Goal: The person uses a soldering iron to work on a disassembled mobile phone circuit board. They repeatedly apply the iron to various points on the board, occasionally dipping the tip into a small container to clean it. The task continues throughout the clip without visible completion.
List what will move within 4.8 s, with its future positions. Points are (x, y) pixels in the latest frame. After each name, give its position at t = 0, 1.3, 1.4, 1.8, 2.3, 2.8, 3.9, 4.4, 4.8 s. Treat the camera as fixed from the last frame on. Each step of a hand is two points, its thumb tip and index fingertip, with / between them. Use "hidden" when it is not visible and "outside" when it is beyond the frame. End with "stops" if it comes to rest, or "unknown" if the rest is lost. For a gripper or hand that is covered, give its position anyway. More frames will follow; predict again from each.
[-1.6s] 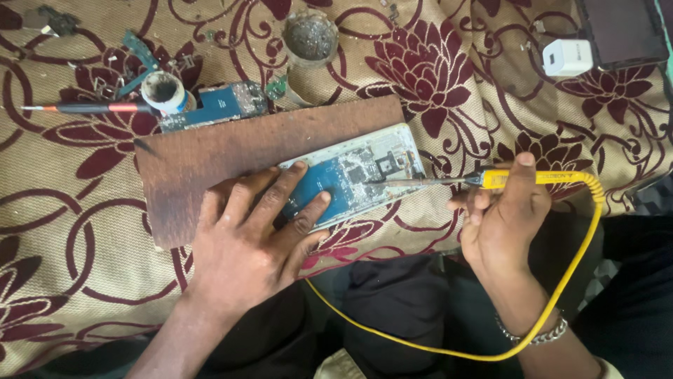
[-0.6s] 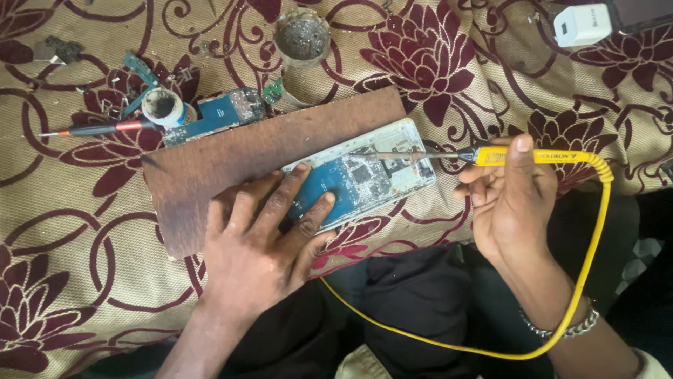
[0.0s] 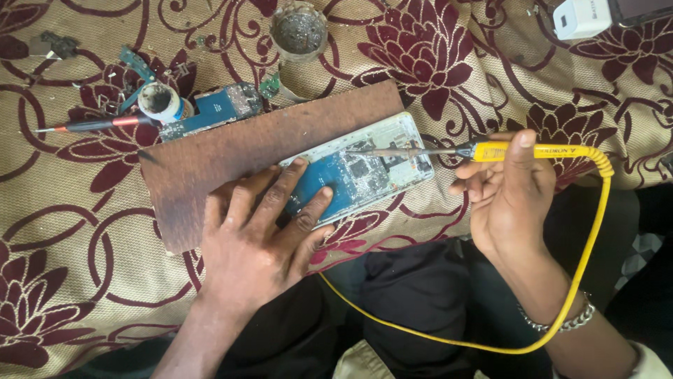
yellow soldering iron: (489, 152) (494, 157) (511, 159) (516, 162) (514, 160) (511, 160) (504, 159) (503, 157) (498, 157)
right hand: (534, 138)/(488, 141) (546, 145)/(496, 147) (569, 144)/(514, 148) (575, 142)/(520, 159) (560, 134)/(520, 155) (555, 133)/(516, 157) (550, 133)/(513, 155) (548, 130)/(509, 154) (541, 131)/(503, 153)

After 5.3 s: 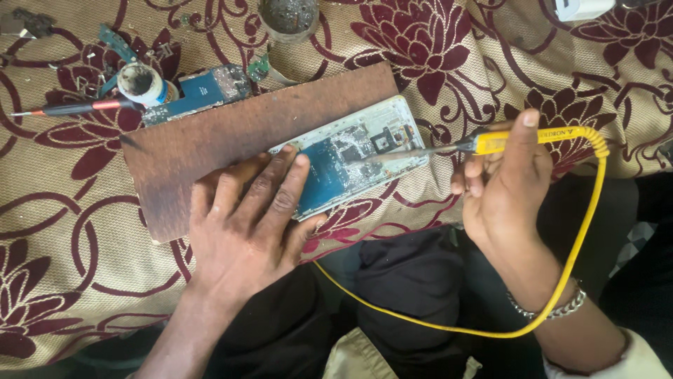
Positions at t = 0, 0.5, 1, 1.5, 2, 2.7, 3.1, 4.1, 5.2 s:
yellow soldering iron: (491, 142) (484, 137) (483, 138) (486, 138) (486, 136) (486, 137) (481, 139) (511, 146) (502, 148)
left hand: (318, 217)/(300, 159) (319, 218)/(301, 158) (319, 219)/(303, 160) (318, 218)/(305, 162) (318, 218)/(305, 165) (319, 219)/(306, 168) (320, 219)/(305, 168) (321, 222)/(308, 174) (321, 224)/(310, 178)
right hand: (541, 117)/(493, 137) (535, 121)/(487, 130) (530, 122)/(484, 132) (537, 122)/(486, 130) (538, 120)/(486, 129) (543, 119)/(485, 129) (541, 108)/(482, 118) (566, 126)/(515, 149) (554, 136)/(502, 150)

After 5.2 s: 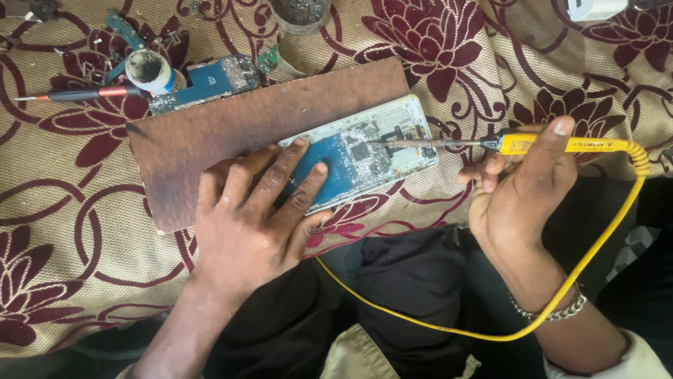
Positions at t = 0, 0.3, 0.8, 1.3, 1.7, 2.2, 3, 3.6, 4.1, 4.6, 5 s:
yellow soldering iron: (515, 144) (514, 145) (515, 143) (513, 143) (509, 144) (503, 142) (500, 141) (512, 142) (531, 144) (526, 142) (521, 141)
right hand: (572, 133)/(515, 147) (576, 130)/(517, 146) (573, 128)/(517, 149) (573, 129)/(519, 147) (568, 129)/(517, 140) (561, 123)/(505, 143) (556, 127)/(498, 150) (566, 127)/(511, 149) (603, 120)/(540, 133) (588, 127)/(538, 139) (581, 127)/(526, 144)

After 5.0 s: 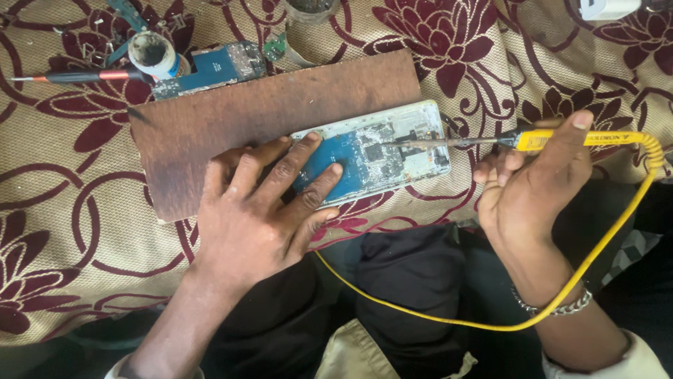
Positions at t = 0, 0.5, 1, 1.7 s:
right hand: (594, 128)/(535, 144) (590, 128)/(537, 137) (597, 130)/(542, 130) (566, 114)/(541, 129)

